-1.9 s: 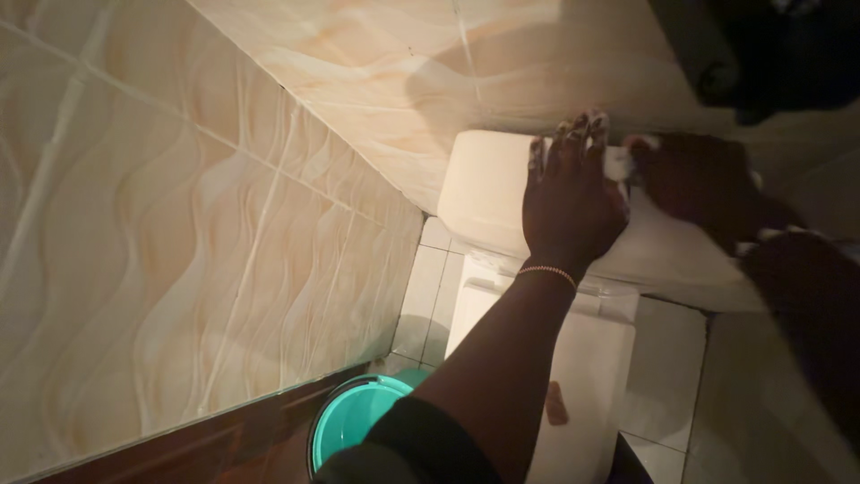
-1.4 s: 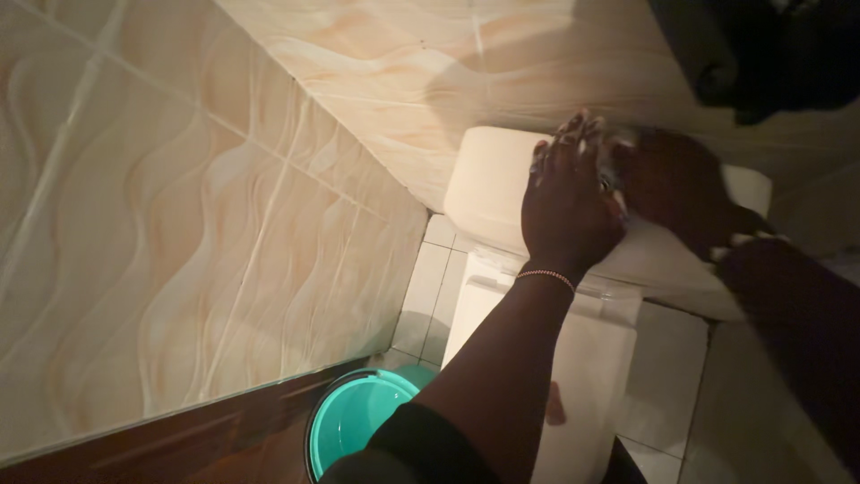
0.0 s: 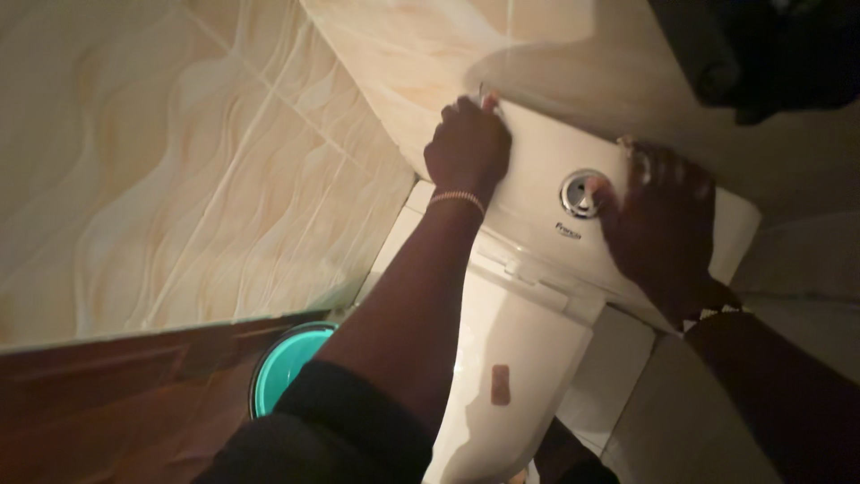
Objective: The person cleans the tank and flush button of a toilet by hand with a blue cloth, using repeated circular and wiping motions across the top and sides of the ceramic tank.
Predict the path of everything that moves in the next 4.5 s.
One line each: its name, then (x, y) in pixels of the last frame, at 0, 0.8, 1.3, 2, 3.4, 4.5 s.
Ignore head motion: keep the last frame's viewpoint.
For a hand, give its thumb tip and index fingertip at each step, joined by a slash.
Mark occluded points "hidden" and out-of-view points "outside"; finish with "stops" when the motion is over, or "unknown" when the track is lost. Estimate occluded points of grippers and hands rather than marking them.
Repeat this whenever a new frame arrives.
blue soapy cloth: hidden (555, 123) (543, 125) (562, 165) (478, 135) (508, 144)
left hand: (506, 106)/(471, 106) (584, 145)/(546, 91) (573, 149)/(535, 99) (572, 203)/(553, 149) (496, 156)/(478, 129) (528, 198)/(496, 123)
right hand: (597, 186)/(638, 147) (613, 173)/(646, 141) (620, 166)/(645, 139) (621, 167)/(648, 139) (632, 164)/(655, 141) (632, 164)/(652, 143)

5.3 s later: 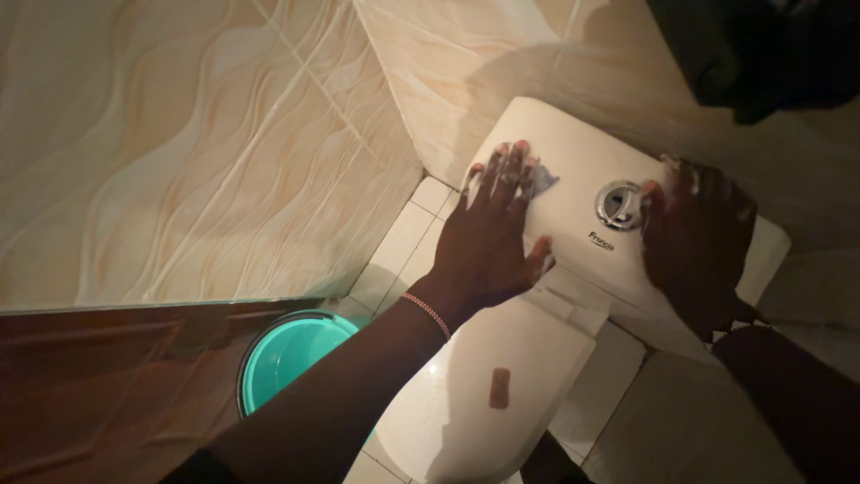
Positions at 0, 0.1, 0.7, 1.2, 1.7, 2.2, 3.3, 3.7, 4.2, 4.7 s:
blue soapy cloth: (532, 177) (536, 164) (537, 112) (563, 103) (605, 127) (583, 117) (588, 171) (585, 156) (570, 159) (578, 118)
left hand: (546, 236)/(526, 151) (546, 224)/(528, 141) (545, 208)/(534, 132) (583, 207)/(564, 121) (619, 235)/(607, 147) (597, 212)/(585, 132) (595, 270)/(582, 182) (592, 256)/(581, 169) (587, 259)/(567, 168) (588, 224)/(575, 142)
right hand: (649, 188)/(677, 169) (648, 189)/(675, 170) (654, 184)/(684, 168) (651, 181)/(680, 163) (650, 175)/(677, 157) (655, 176)/(681, 159) (654, 174)/(679, 150) (650, 175)/(681, 150) (648, 176)/(678, 154) (615, 165)/(624, 128)

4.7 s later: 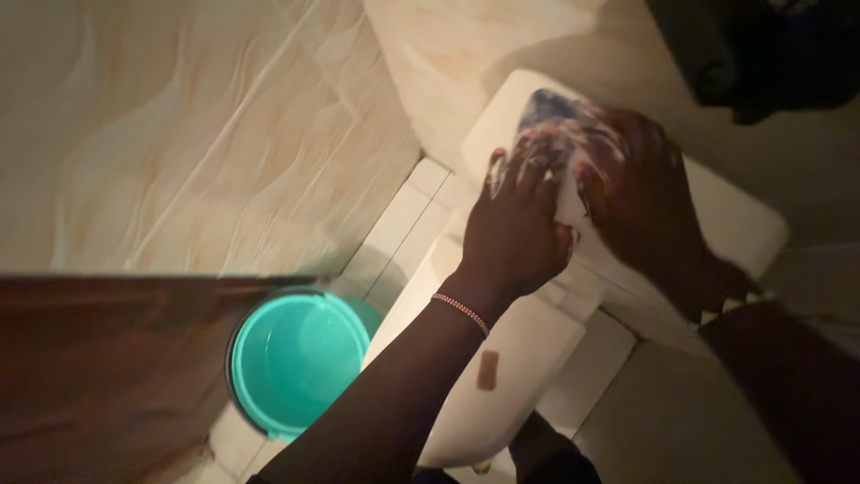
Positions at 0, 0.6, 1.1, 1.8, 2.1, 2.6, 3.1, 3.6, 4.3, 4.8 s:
blue soapy cloth: (554, 118) (502, 171) (495, 167) (557, 213) (522, 167) (530, 190) (571, 269) (669, 313) (585, 287) (535, 250)
left hand: (564, 226)/(550, 144) (492, 181)/(483, 174) (490, 199)/(482, 180) (490, 163)/(487, 147) (487, 173)/(492, 156) (498, 165)/(479, 144) (527, 134)/(505, 96) (551, 134)/(524, 94) (526, 122)/(541, 98) (434, 118)/(497, 133)
right hand: (590, 167)/(599, 129) (507, 165)/(504, 128) (504, 182)/(500, 123) (548, 225)/(560, 159) (517, 194)/(524, 139) (513, 224)/(517, 165) (558, 283)/(570, 226) (642, 330)/(674, 271) (578, 310)/(597, 243) (531, 272)/(538, 208)

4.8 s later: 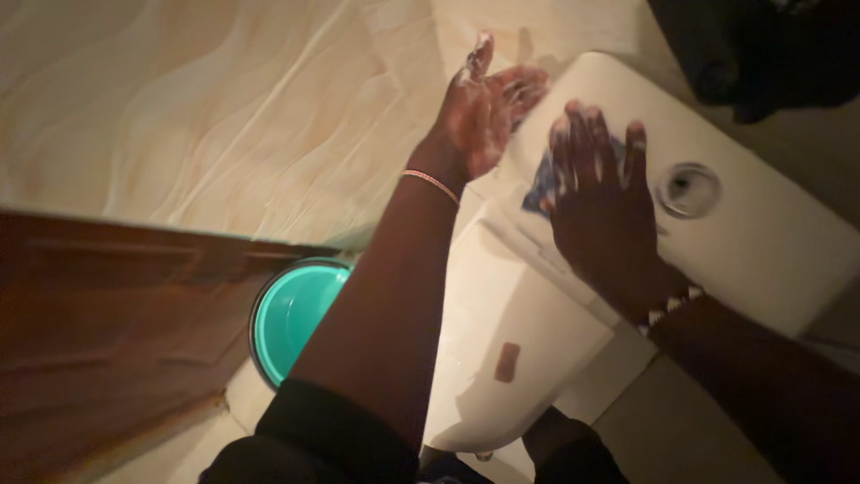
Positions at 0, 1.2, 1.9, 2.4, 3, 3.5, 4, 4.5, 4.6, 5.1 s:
blue soapy cloth: (558, 177) (652, 85) (760, 227) (769, 204) (714, 237) (757, 246) (785, 250) (820, 226) (816, 228) (783, 255)
left hand: (481, 34)/(541, 68) (611, 103)/(605, 56) (713, 166)/(717, 112) (699, 165)/(731, 117) (715, 165)/(755, 126) (706, 170)/(753, 120) (704, 172)/(753, 121) (712, 181)/(757, 124) (714, 178)/(758, 121) (702, 172)/(746, 117)
right hand: (550, 201)/(567, 132) (618, 116)/(660, 49) (740, 238)/(816, 221) (726, 212)/(807, 195) (711, 241)/(788, 228) (801, 256)/(779, 266) (831, 253)/(811, 262) outside/(845, 256) (848, 255)/(833, 260) (783, 286)/(776, 287)

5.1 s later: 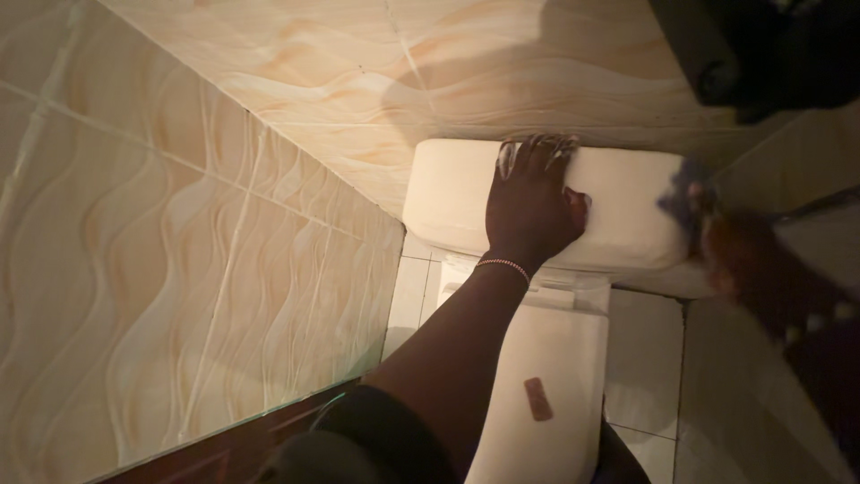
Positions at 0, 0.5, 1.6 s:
blue soapy cloth: (687, 196) (678, 220) (540, 242)
left hand: (568, 191)/(568, 139) (566, 197)/(566, 147) (471, 248)/(444, 205)
right hand: (703, 222)/(703, 221) (693, 231)/(691, 227) (541, 233)/(524, 237)

